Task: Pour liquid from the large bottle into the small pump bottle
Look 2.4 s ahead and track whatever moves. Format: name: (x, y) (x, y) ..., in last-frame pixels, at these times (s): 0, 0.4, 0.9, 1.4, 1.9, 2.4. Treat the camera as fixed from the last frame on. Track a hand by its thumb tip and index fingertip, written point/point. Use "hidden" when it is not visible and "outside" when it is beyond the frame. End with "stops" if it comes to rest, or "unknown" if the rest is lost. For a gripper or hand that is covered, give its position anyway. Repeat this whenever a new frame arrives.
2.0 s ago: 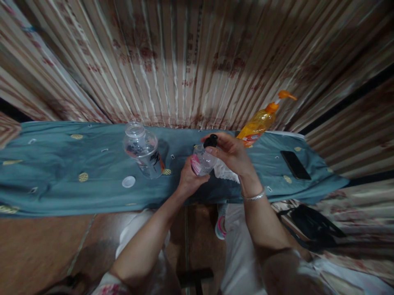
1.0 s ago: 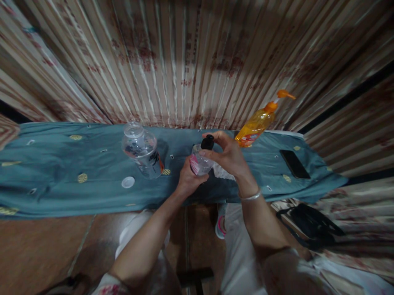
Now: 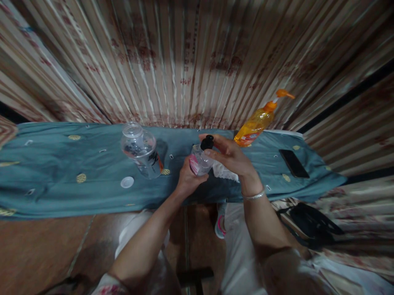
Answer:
white tissue: (224, 172) (224, 172) (224, 172) (224, 172) (223, 168) (223, 149)
right hand: (202, 153)/(198, 140) (201, 152)/(199, 139) (199, 150)/(203, 139) (199, 149)/(200, 139) (219, 165)/(224, 159) (220, 149)/(219, 148)

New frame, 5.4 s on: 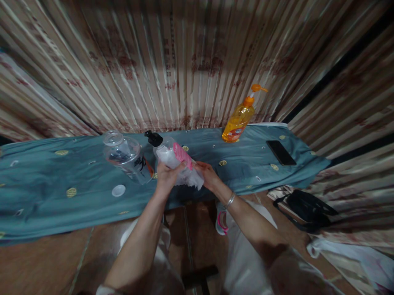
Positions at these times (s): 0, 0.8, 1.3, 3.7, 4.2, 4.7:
small clear pump bottle with pink label: hidden (179, 154) (180, 157) (187, 154) (189, 151) (227, 136)
white tissue: (192, 177) (196, 170) (200, 172) (204, 161) (210, 168) (210, 168)
right hand: (190, 164)/(191, 165) (192, 161)/(191, 161) (194, 164)/(190, 158) (210, 171)/(203, 165) (198, 165)/(198, 153) unknown

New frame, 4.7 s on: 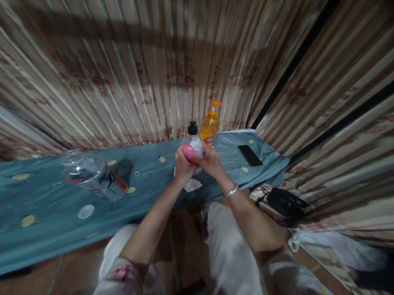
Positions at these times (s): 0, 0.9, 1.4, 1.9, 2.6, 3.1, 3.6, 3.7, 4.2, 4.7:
small clear pump bottle with pink label: (193, 147) (210, 144) (212, 142) (212, 143) (205, 152) stops
white bottle cap: (86, 211) (86, 211) (86, 211) (86, 211) (86, 211) (88, 214) (101, 216) (111, 214) (108, 191) (72, 159)
left hand: (197, 160)/(187, 148) (213, 155)/(209, 146) (211, 158)/(204, 141) unknown

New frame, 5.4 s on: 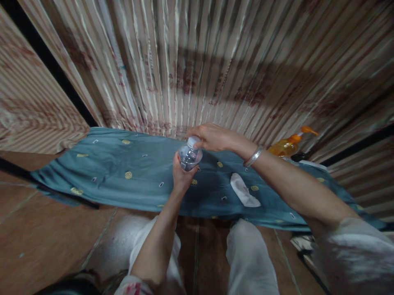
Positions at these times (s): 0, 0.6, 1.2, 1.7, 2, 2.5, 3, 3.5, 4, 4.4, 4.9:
large clear bottle with orange label: (190, 157) (192, 158) (192, 157) (194, 158) (193, 159) (193, 159) (193, 158) (194, 158) (195, 157) (194, 157) (205, 159)
white bottle cap: (193, 142) (195, 142) (199, 140) (199, 142) (197, 142) (195, 144) (197, 144) (196, 143) (195, 140) (194, 138) (207, 142)
white tissue: (244, 191) (244, 191) (244, 191) (244, 191) (244, 191) (244, 191) (244, 191) (244, 191) (244, 191) (240, 186) (236, 180)
left hand: (197, 166)/(182, 151) (199, 167)/(185, 152) (200, 167)/(184, 151) (201, 168)/(186, 152) (200, 168)/(185, 152) (201, 168)/(185, 152) (200, 167)/(185, 151) (201, 168)/(186, 151) (201, 168)/(187, 151) (202, 164)/(186, 149) (212, 167)/(198, 152)
right hand: (196, 145)/(188, 141) (194, 148)/(193, 142) (202, 147)/(192, 145) (196, 149)/(195, 144) (192, 150)/(195, 141) (193, 150)/(195, 143) (192, 151)/(193, 140) (191, 148)/(196, 142) (189, 138)/(199, 138) (234, 182)/(236, 171) (241, 187)/(235, 179)

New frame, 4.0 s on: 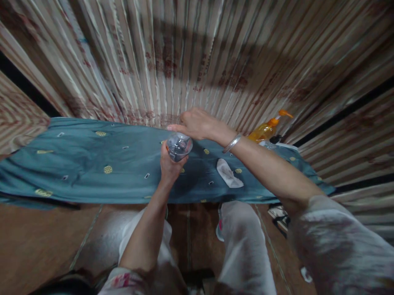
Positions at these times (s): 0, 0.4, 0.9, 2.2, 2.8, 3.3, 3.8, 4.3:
large clear bottle with orange label: (179, 147) (177, 147) (190, 147) (190, 155) (200, 150) (190, 150) (185, 148) (191, 145)
white bottle cap: (177, 128) (176, 126) (190, 130) hidden (211, 144) (179, 124) (171, 127) (182, 127)
white tissue: (228, 175) (225, 171) (223, 165) (197, 139) (196, 132) (209, 163) (205, 162) (206, 149)
left hand: (186, 157)/(170, 140) (187, 153)/(169, 139) (197, 155)/(182, 141) (195, 159)/(189, 144) (201, 162)/(191, 141) (198, 150)/(184, 143) (192, 149)/(177, 144) (192, 149)/(186, 150)
right hand: (169, 126)/(181, 126) (218, 168)/(221, 157) (225, 172)/(220, 165) (197, 147)/(192, 147) (201, 136)/(199, 135) (198, 150)/(197, 155) (204, 162)/(200, 155) (202, 153)/(199, 141)

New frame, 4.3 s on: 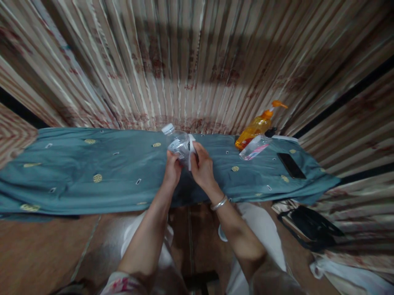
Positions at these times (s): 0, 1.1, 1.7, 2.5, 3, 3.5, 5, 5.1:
large clear bottle with orange label: (180, 147) (186, 151) (183, 148) (177, 149) (158, 143) hidden (154, 145) (154, 146)
white bottle cap: (168, 129) (177, 129) (164, 132) (144, 134) (148, 125) hidden (147, 125) (148, 125)
white tissue: (191, 151) (197, 154) (198, 153) (195, 177) (219, 166) (211, 151) (181, 159) (183, 171)
left hand: (180, 151)/(176, 152) (187, 154)/(182, 150) (184, 149)/(180, 148) (171, 145)/(168, 147) (172, 149)/(151, 141) unknown
right hand: (192, 154)/(189, 141) (200, 162)/(197, 147) (200, 158)/(196, 146) (202, 162)/(199, 170) (220, 161)/(218, 159) (205, 158)/(201, 155) (185, 168)/(177, 169) (190, 178)/(181, 180)

